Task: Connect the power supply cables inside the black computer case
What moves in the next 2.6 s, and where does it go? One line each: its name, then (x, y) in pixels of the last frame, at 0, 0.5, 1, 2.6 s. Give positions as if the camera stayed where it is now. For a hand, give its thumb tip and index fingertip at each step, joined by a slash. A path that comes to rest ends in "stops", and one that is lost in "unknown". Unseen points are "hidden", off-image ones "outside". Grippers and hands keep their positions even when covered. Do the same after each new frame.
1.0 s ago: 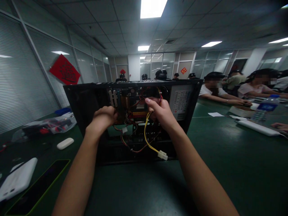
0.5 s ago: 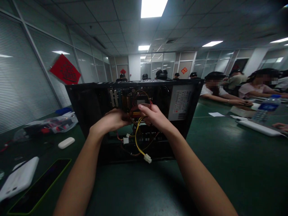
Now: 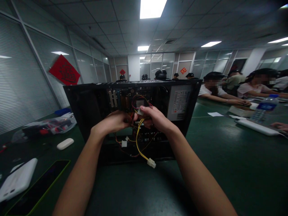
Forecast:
multicolored power supply cable bundle: (137, 125) (134, 125) (143, 122) (142, 131)
left hand: (128, 124)/(130, 126) (128, 120)/(132, 121) (123, 116)/(125, 117) unknown
right hand: (139, 107)/(136, 119) (132, 118)/(134, 126) (146, 106)/(144, 116) (156, 105)/(149, 115)

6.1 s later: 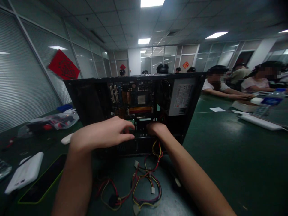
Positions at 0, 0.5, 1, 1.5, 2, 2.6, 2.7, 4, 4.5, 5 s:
multicolored power supply cable bundle: hidden (156, 153) (149, 131) (148, 120) (147, 117) (155, 122) (156, 123) (160, 131) (159, 155) (159, 155)
left hand: (133, 137)/(134, 134) (133, 132)/(132, 131) (131, 135)/(134, 114) (131, 113)/(130, 110) (136, 104)/(134, 101) (147, 113)/(145, 107) (146, 112)/(144, 106) (128, 127)/(136, 130) (130, 181)/(131, 179) (147, 182)/(149, 183)

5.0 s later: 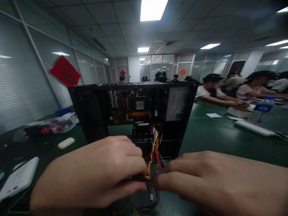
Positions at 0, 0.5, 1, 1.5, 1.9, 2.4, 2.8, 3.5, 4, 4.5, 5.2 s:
multicolored power supply cable bundle: (155, 159) (156, 151) (162, 147) (161, 146) (159, 144) (157, 141) (157, 140) (154, 135) (150, 134) (140, 132) (142, 134)
left hand: (144, 185)/(146, 186) (152, 151)/(150, 148) (158, 146)/(145, 138) (157, 151)/(141, 135) (154, 144)/(156, 119) (148, 140)/(150, 117) (145, 134)/(144, 116) (145, 133)/(141, 115) (138, 127)/(138, 112) (134, 118)/(133, 114) (135, 124)/(136, 123)

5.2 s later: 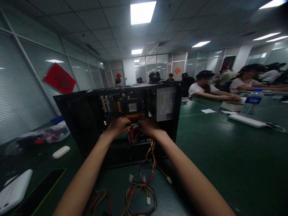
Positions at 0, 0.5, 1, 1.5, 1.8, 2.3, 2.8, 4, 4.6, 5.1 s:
multicolored power supply cable bundle: (137, 137) (135, 137) (136, 136) (135, 137) (137, 137) (137, 137) (136, 136) (141, 144) stops
left hand: (129, 127)/(131, 126) (130, 129)/(130, 127) (131, 128)/(130, 127) (130, 128)/(130, 125) (129, 127)/(129, 125) (130, 127)/(129, 125) (130, 125)/(128, 126) (135, 133)/(131, 135) stops

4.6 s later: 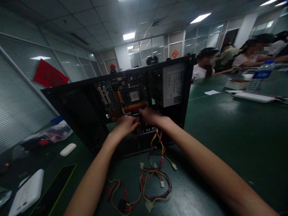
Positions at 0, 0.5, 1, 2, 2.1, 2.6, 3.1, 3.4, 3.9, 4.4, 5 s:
multicolored power supply cable bundle: (148, 133) (147, 133) (147, 132) (147, 132) (147, 133) (147, 132) (146, 131) (142, 127) stops
left hand: (139, 123)/(136, 125) (139, 124)/(136, 126) (139, 123)/(135, 125) (139, 123)/(136, 125) (139, 123)/(135, 124) (138, 122)/(135, 123) (139, 122)/(136, 123) (133, 115)/(134, 114) (133, 117)/(134, 116) stops

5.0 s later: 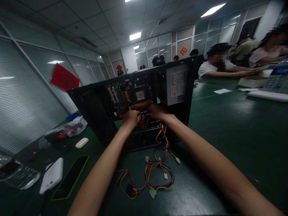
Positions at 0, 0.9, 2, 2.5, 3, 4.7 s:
multicolored power supply cable bundle: (147, 124) (148, 124) (151, 125) (151, 126) (160, 145) (148, 139)
left hand: (140, 115)/(141, 115) (140, 115)/(140, 115) (139, 114)/(141, 114) (141, 115)/(142, 115) (150, 132)/(151, 132) outside

